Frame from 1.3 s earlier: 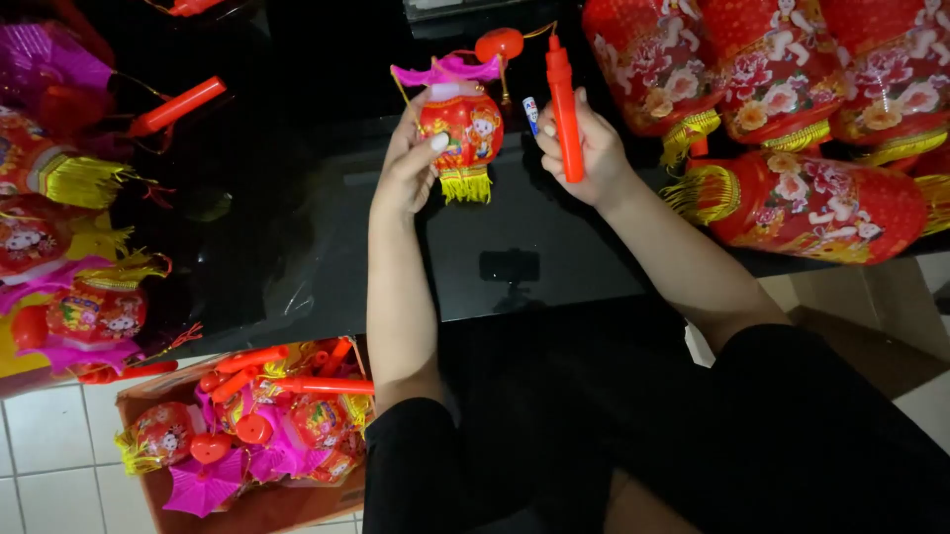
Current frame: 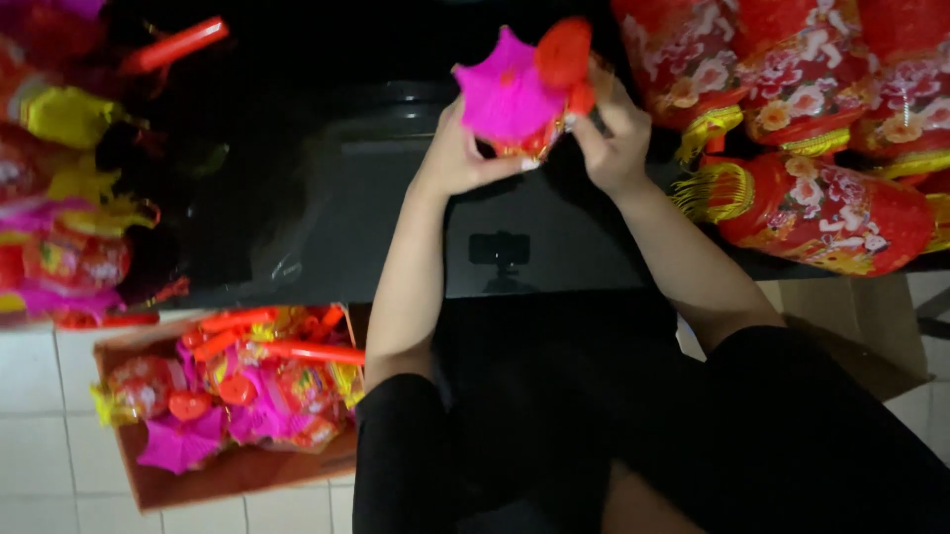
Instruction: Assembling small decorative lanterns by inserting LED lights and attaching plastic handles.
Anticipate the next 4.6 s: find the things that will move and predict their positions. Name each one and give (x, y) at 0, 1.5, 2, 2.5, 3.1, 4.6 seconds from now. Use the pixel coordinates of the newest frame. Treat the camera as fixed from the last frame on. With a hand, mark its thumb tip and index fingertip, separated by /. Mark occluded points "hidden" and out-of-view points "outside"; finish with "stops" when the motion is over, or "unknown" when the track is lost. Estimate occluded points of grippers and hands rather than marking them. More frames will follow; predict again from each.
small red lantern with pink roof and handle: (512, 104) (198, 438) (247, 440) stops
small red lantern with pink roof: hidden hidden hidden hidden outside (423, 105)
red plastic handle tube: hidden hidden hidden outside outside (486, 77)
left hand: (537, 165)/(520, 102) (201, 406)/(170, 441) (398, 134)/(329, 114) outside outside (508, 155)/(489, 132)
right hand: (573, 105)/(574, 75) (295, 398)/(271, 383) (444, 150)/(436, 129) (461, 124)/(463, 91) (441, 126)/(437, 97) (471, 112)/(462, 77)

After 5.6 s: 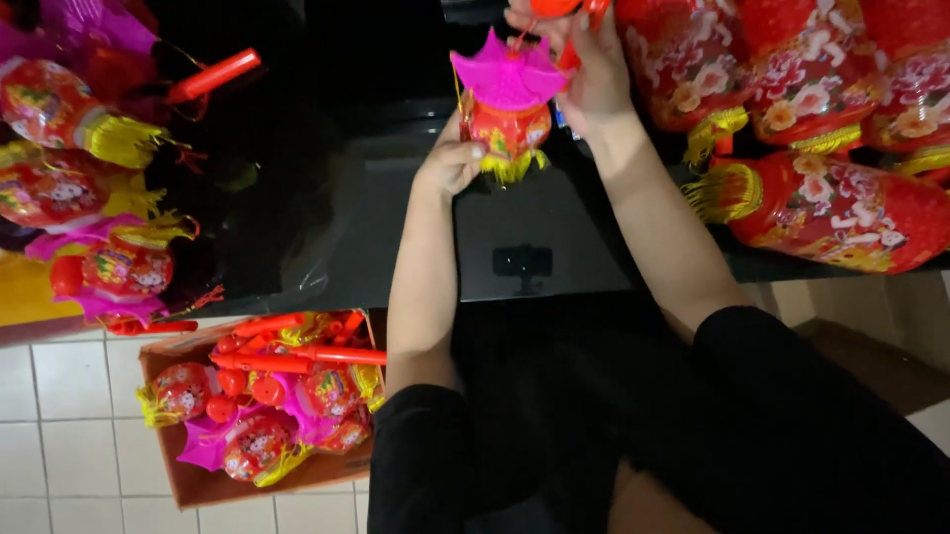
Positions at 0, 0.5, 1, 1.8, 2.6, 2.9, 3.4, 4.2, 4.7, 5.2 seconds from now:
small red lantern with pink roof: (508, 113) (479, 94) (475, 102) (468, 109) (489, 107) (489, 103) (522, 58) (497, 87) (485, 93) (465, 93)
red plastic handle tube: (579, 33) (563, 56) (583, 31) (566, 63) (583, 56) (581, 53) (620, 27) (585, 50) (569, 65) (549, 75)
left hand: (488, 151)/(497, 86) (493, 147)/(490, 97) (493, 155)/(452, 63) (475, 170)/(476, 98) (514, 168)/(469, 160) (509, 146)/(485, 151) (485, 124)/(478, 92) (517, 141)/(472, 65) (517, 139)/(499, 92) (495, 131)/(475, 87)
right hand: (584, 21)/outside (557, 24)/(545, 8) (545, 67)/(565, 80) (515, 99)/(512, 74) (533, 70)/(550, 95) (540, 57)/(536, 49) (598, 15)/(591, 15) (558, 39)/(550, 39) (528, 69)/(533, 40) (498, 104)/(503, 38)

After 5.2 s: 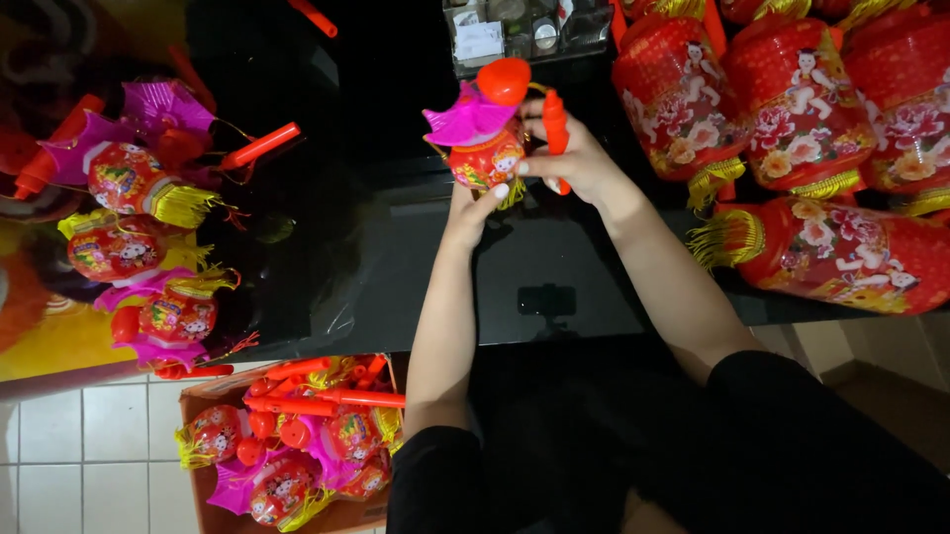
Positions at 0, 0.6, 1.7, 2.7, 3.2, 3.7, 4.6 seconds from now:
small red lantern with pink roof: (482, 151) (478, 155) (491, 148) (496, 145) (515, 132) (511, 130) (500, 140)
red plastic handle tube: (557, 136) (557, 135) (561, 133) (553, 133) (573, 123) (572, 124) (558, 131)
left hand: (509, 186)/(491, 148) (475, 181)/(481, 149) (477, 174)/(478, 135) (482, 176)/(460, 147) (429, 149)/(448, 167) (405, 154)/(419, 156) (455, 153)/(465, 128)
right hand: (510, 164)/(514, 108) (513, 159)/(519, 131) (513, 159)/(537, 153) (513, 169)/(529, 114) (531, 155)/(543, 80) (531, 163)/(550, 76) (515, 174)/(536, 72)

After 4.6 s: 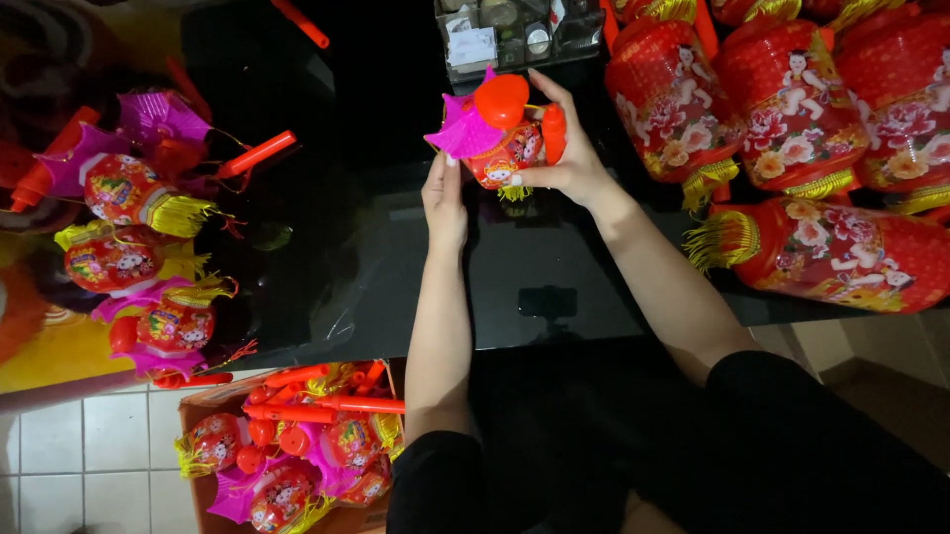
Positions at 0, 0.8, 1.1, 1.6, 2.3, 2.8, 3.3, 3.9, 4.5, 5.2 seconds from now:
small red lantern with pink roof: (496, 145) (506, 133) (508, 126) (512, 122) (487, 176) (493, 169) (500, 147) (473, 159) (474, 154) (463, 155)
red plastic handle tube: (554, 135) (563, 126) (567, 124) (573, 122) (541, 151) (552, 149) (564, 131) (553, 141) (555, 144) (547, 147)
left hand: (452, 159)/(461, 134) (456, 156)/(465, 138) (449, 153)/(459, 136) (443, 153)/(453, 136) (411, 173)/(409, 123) (445, 183)/(450, 156) (457, 178)/(452, 135) (507, 188)/(466, 144) (516, 183)/(463, 146) (495, 172)/(446, 140)
right hand: (512, 179)/(530, 77) (517, 163)/(541, 70) (522, 156)/(546, 65) (525, 150)/(551, 60) (516, 199)/(518, 84) (526, 190)/(513, 89) (521, 179)/(535, 79) (505, 163)/(514, 126) (510, 167)/(522, 164) (509, 154)/(516, 123)

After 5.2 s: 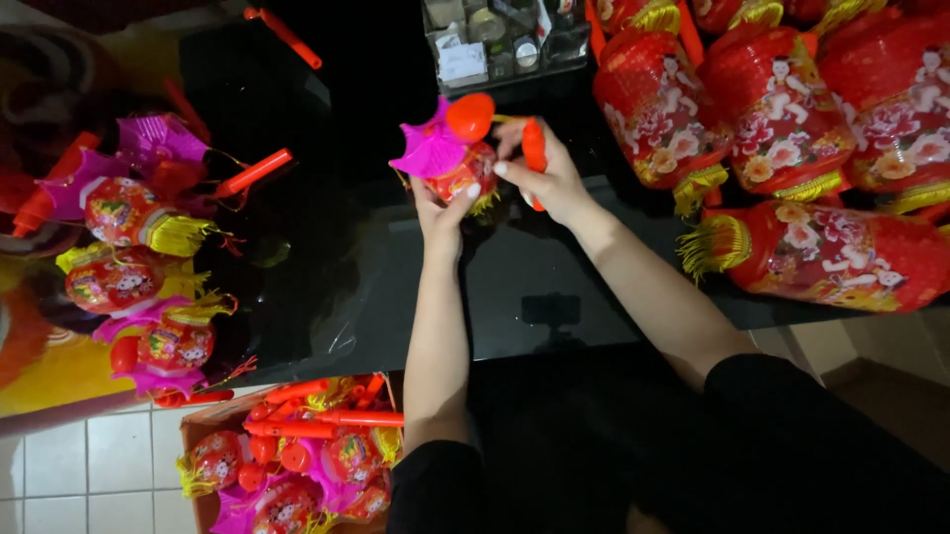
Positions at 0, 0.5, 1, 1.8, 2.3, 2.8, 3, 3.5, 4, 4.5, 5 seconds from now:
small red lantern with pink roof: (453, 166) (489, 171) (458, 193) (427, 260) (372, 231) stops
red plastic handle tube: (534, 156) (545, 150) (519, 168) (545, 215) (563, 204) (533, 205) (527, 198) (534, 191) (534, 187) (541, 193) (540, 195)
left hand: (485, 183)/(435, 152) (474, 191)/(463, 150) (460, 186)/(438, 160) (441, 238)/(371, 227) (558, 196)/(544, 168) (499, 177)/(501, 160) (498, 178)/(497, 159) (500, 184)/(500, 164) (495, 179)/(493, 162) stops
right hand: (498, 164)/(503, 134) (505, 148)/(502, 128) (497, 184)/(501, 181) (547, 207)/(539, 224) (563, 199)/(550, 207) (551, 211)/(545, 241) (546, 214)/(548, 229) (569, 195)/(573, 222) (574, 188)/(565, 202) (562, 199)/(553, 194) (560, 200)/(549, 193)

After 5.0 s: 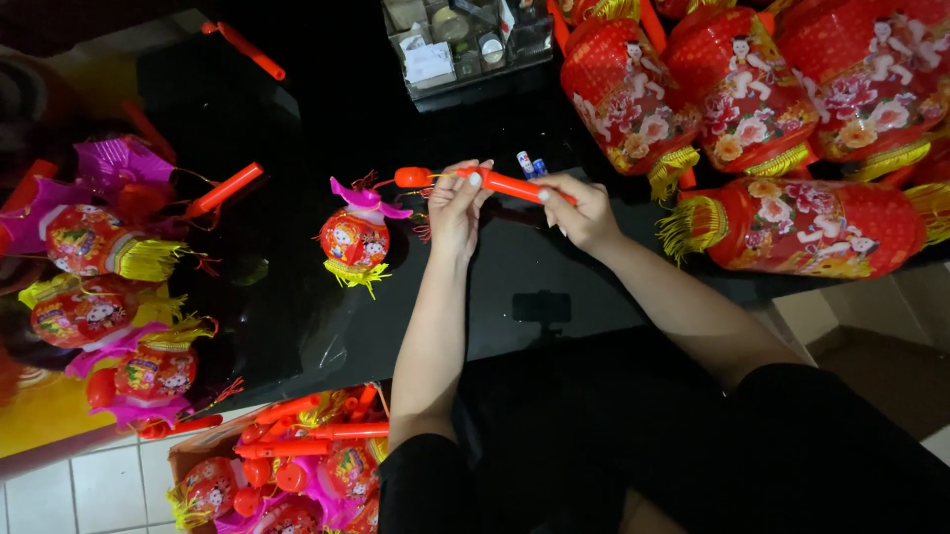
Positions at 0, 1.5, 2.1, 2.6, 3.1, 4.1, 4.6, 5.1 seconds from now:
red plastic handle tube: (522, 190) (472, 196) (482, 206) (491, 220) (505, 222) (507, 218) (493, 210) (490, 210)
blue and white battery: (540, 168) (540, 168) (540, 168) (540, 168) (540, 168) (540, 168) (535, 184) (530, 197)
left hand: (478, 174)/(474, 162) (461, 166)/(446, 174) (486, 177)/(465, 183) (510, 196)/(483, 191) (526, 202)/(497, 196) (525, 197)/(495, 192) (505, 187)/(478, 188) (504, 184)/(476, 187)
right hand: (543, 193)/(531, 187) (502, 180)/(509, 137) (514, 158)/(522, 131) (535, 141)/(531, 130) (530, 146)/(527, 134) (525, 154)/(525, 139) (521, 172)/(531, 149) (533, 207)/(528, 189)

